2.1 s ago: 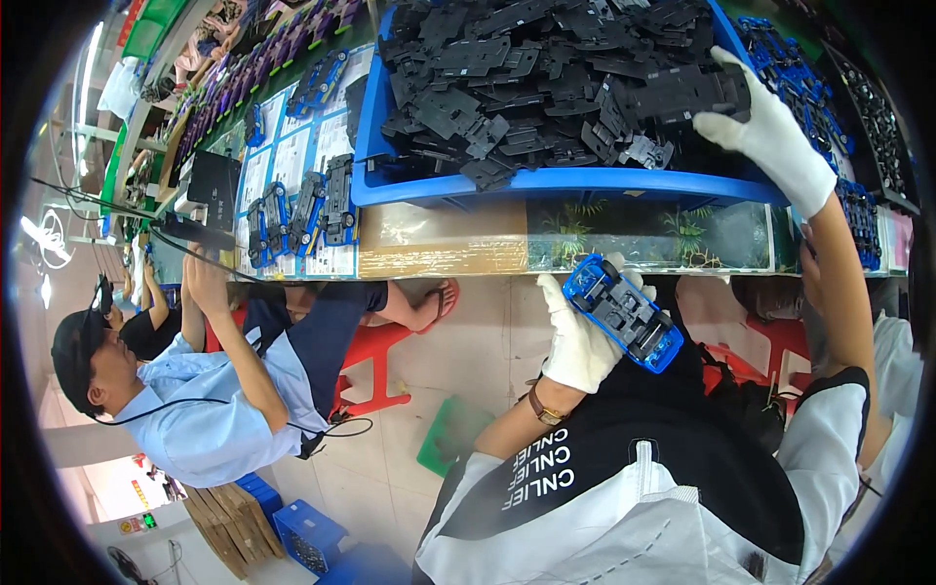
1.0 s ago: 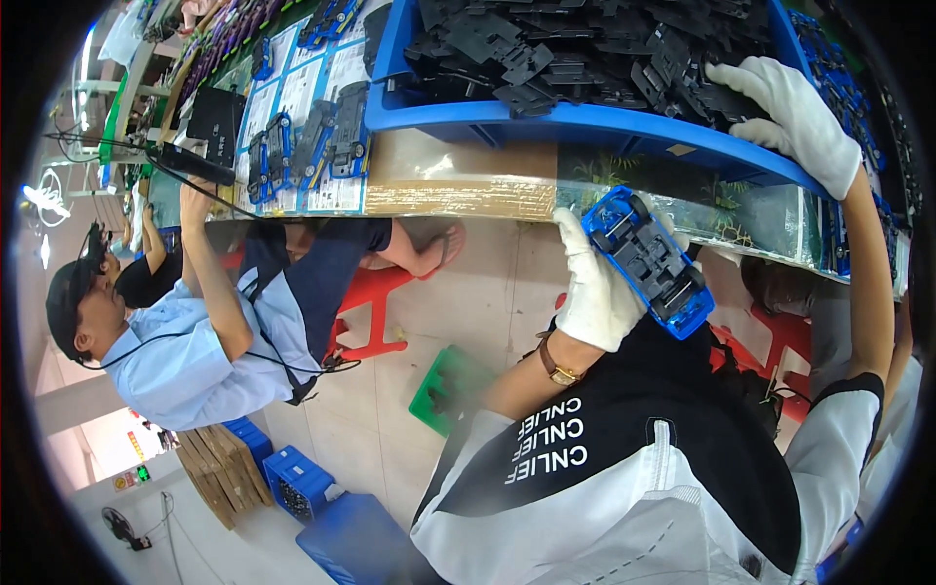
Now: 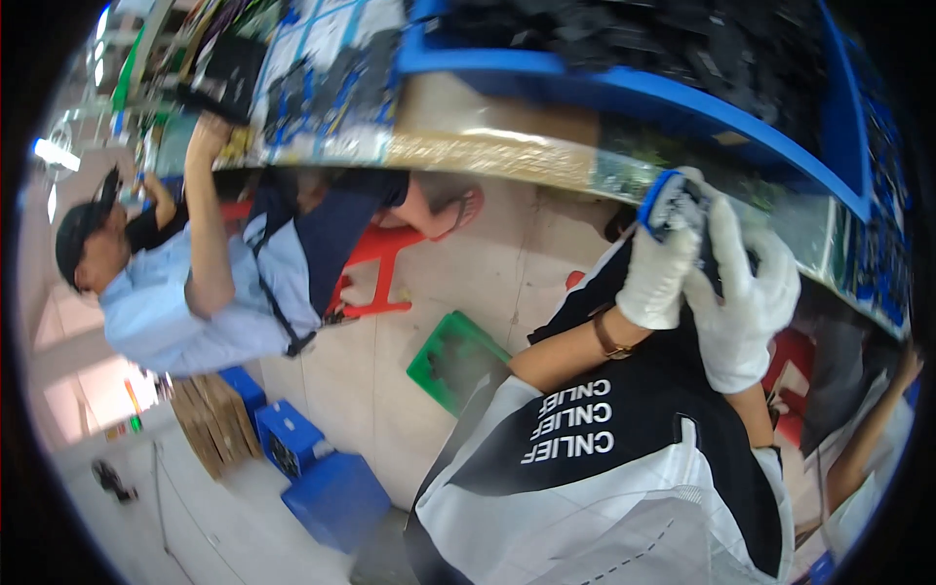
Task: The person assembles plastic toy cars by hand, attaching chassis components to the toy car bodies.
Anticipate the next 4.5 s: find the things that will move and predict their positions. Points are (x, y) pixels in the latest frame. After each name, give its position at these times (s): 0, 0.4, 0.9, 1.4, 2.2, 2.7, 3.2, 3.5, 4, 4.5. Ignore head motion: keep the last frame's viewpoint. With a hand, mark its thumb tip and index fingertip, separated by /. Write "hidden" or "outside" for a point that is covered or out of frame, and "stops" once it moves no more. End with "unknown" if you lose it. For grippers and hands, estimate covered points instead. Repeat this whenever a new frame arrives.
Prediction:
blue toy car body: (673, 216) (655, 180) (598, 219) (650, 243) (696, 246) (703, 240) (707, 293) (707, 290) (708, 295) (691, 275)
black plastic chassis plate: (684, 222) (663, 185) (603, 223) (650, 248) (688, 257) (694, 245) (707, 293) (709, 290) (708, 295) (687, 277)
left hand: (704, 233)/(698, 179) (650, 172)/(620, 142) (605, 218)/(590, 197) (658, 253)/(640, 181) (704, 250)/(696, 206) (702, 231)/(705, 207) (728, 301)/(721, 256) (726, 299)/(716, 257) (728, 294)/(717, 250) (702, 276)/(699, 237)
right hand: (699, 266)/(724, 207) (716, 209)/(717, 163) (650, 253)/(663, 202) (724, 263)/(702, 232) (702, 293)/(730, 239) (705, 291)/(739, 241) (741, 271)/(729, 244) (732, 276)/(724, 249) (744, 259)/(728, 243) (707, 307)/(704, 273)

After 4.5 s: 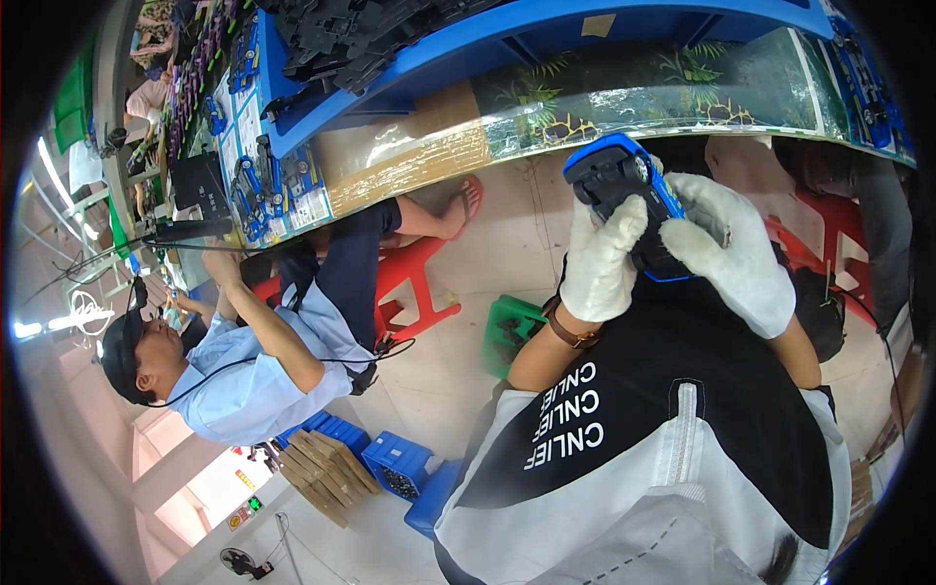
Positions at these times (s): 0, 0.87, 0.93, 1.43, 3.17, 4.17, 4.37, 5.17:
blue toy car body: (635, 205) (603, 177) (596, 180) (308, 228) hidden hidden hidden hidden
black plastic chassis plate: (632, 209) (597, 187) (590, 187) (306, 231) hidden hidden hidden hidden
blue toy car body: hidden hidden hidden hidden (678, 178) (588, 178) (589, 189) (601, 162)
black plastic chassis plate: hidden hidden hidden hidden hidden outside outside (769, 241)
left hand: (637, 205)/(630, 156) (608, 181)/(595, 142) (604, 183)/(593, 150) (279, 234)/(288, 206) (551, 188)/(664, 129) (464, 179)/(582, 115) (473, 191)/(591, 120) (483, 160)/(592, 104)
right hand: (669, 233)/(658, 191) (635, 228)/(640, 172) (632, 229)/(637, 172) (695, 183)/(685, 136) (720, 262)/(733, 247) outside outside (786, 223)/(744, 245)

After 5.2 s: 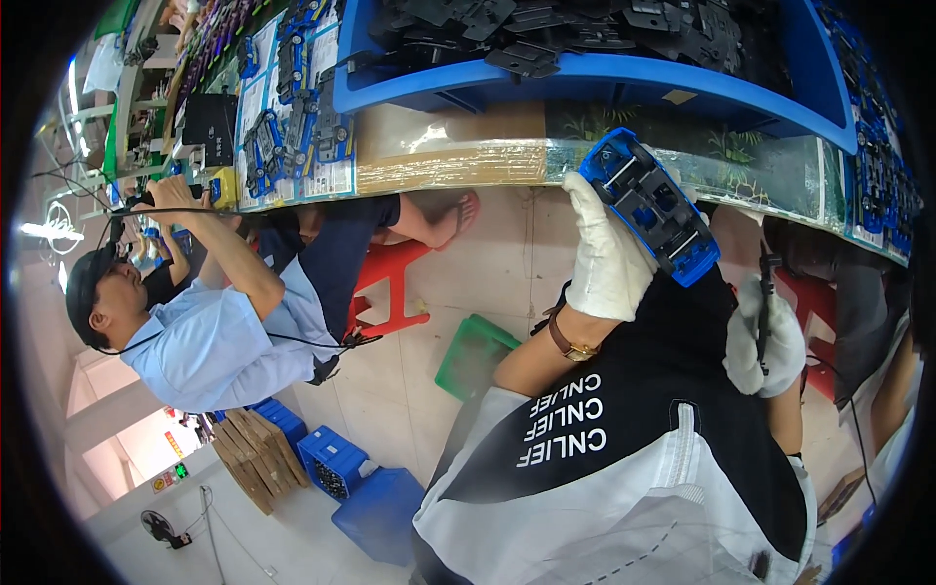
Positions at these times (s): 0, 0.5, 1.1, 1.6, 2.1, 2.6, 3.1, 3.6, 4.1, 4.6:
blue toy car body: (648, 206) (650, 207) (694, 213) (800, 224) (873, 175) hidden hidden hidden hidden hidden
black plastic chassis plate: (765, 300) (764, 323) (762, 248) (834, 267) (874, 282) hidden hidden hidden hidden (834, 215)
left hand: (552, 177)/(646, 154) (553, 192)/(646, 158) (627, 202)/(689, 161) (801, 233)/(791, 175) (767, 171)/(765, 152) (774, 194)/(777, 167) (775, 203)/(782, 181) (788, 219)/(786, 184) (779, 218)/(783, 189) (783, 230)/(786, 212)
right hand: (781, 287)/(743, 300) (802, 309)/(746, 296) (749, 283)/(741, 241) (835, 282)/(819, 239) (889, 242)/(880, 231) unknown

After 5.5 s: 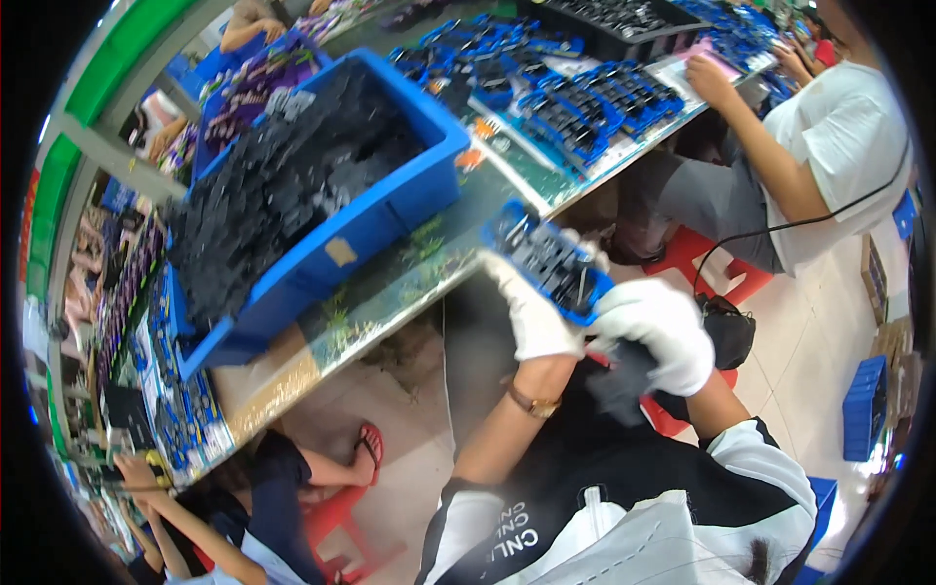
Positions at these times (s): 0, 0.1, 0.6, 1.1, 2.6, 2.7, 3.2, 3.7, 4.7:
black plastic chassis plate: (623, 380) (697, 327) (617, 328) (617, 321) (510, 307) (507, 300) (487, 291) (496, 305) (510, 303)
blue toy car body: (550, 263) (552, 261) (521, 303) (516, 305) (490, 301) (491, 302) (483, 295) (494, 305) (510, 301)
left hand: (475, 258)/(553, 232) (470, 260)/(553, 230) (443, 314)/(521, 265) (444, 317)/(519, 267) (442, 340)/(500, 260) (450, 343)/(501, 261) (497, 293)/(503, 259) (498, 297)/(484, 270) (508, 288)/(501, 266)
right hand: (614, 348)/(611, 332) (642, 311)/(653, 294) (595, 310)/(596, 291) (598, 305)/(599, 288) (518, 330)/(519, 275) (517, 321)/(511, 272) (534, 309)/(515, 269) (555, 318)/(549, 284) (550, 330)/(553, 276)

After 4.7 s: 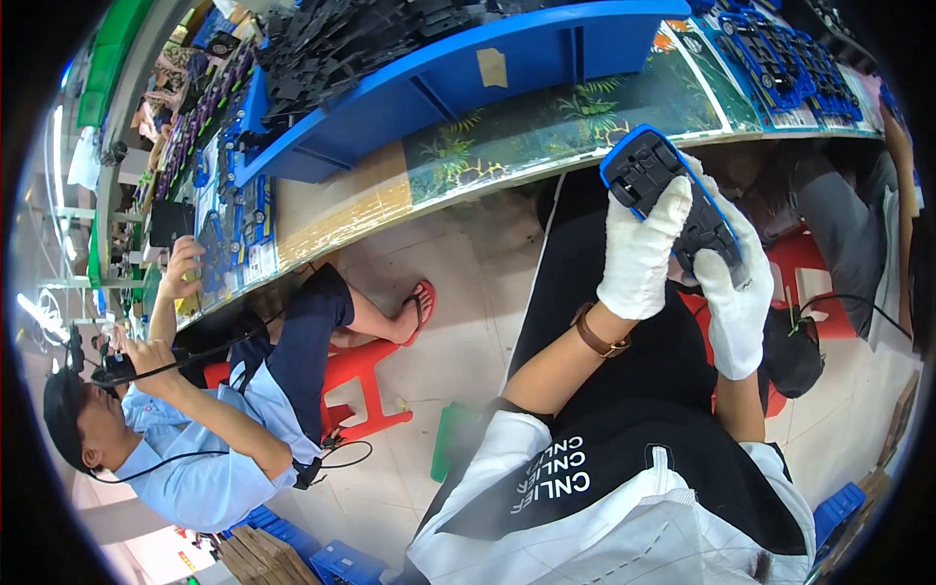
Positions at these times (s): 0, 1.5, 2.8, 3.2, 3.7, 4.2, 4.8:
black plastic chassis plate: (673, 206) (591, 242) hidden hidden hidden hidden hidden
blue toy car body: (673, 203) (602, 233) hidden hidden hidden hidden hidden
blue toy car body: hidden hidden hidden (767, 73) (640, 170) (500, 144) (443, 177)
left hand: (687, 186)/(681, 159) (583, 219)/(600, 188) (182, 280)/(184, 275) (318, 270)/(307, 252) (543, 173)/(644, 132) (402, 172)/(477, 102) (387, 195)/(427, 136)
right hand: (703, 256)/(717, 200) (617, 301)/(648, 222) (724, 201)/(731, 175) (774, 114)/(785, 105) (694, 265)/(702, 233) outside outside

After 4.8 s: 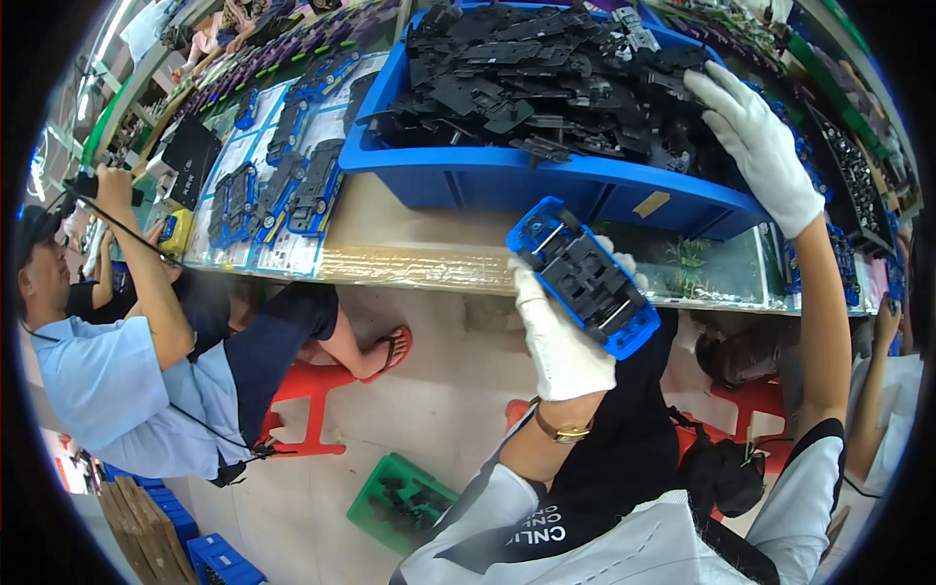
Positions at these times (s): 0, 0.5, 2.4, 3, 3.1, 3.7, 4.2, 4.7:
blue toy car body: (582, 278) (592, 276) (662, 297) (679, 296) (672, 290) (666, 289) (666, 295) (671, 301)
black plastic chassis plate: hidden hidden (750, 171) (692, 305) (685, 298) (669, 292) (665, 298) (668, 307)
left hand: (514, 266)/(583, 233) (517, 267)/(591, 233) (588, 273)/(666, 257) (635, 296)/(691, 259) (634, 297)/(692, 256) (671, 275)/(669, 251) (683, 294)/(664, 255) (696, 315)/(673, 249)
right hand: (719, 113)/(704, 81) (729, 173)/(717, 133) (741, 207)/(752, 160) (690, 331)/(722, 264) (687, 329)/(713, 262) (721, 341)/(722, 287) (728, 333)/(714, 301) (727, 347)/(721, 299)

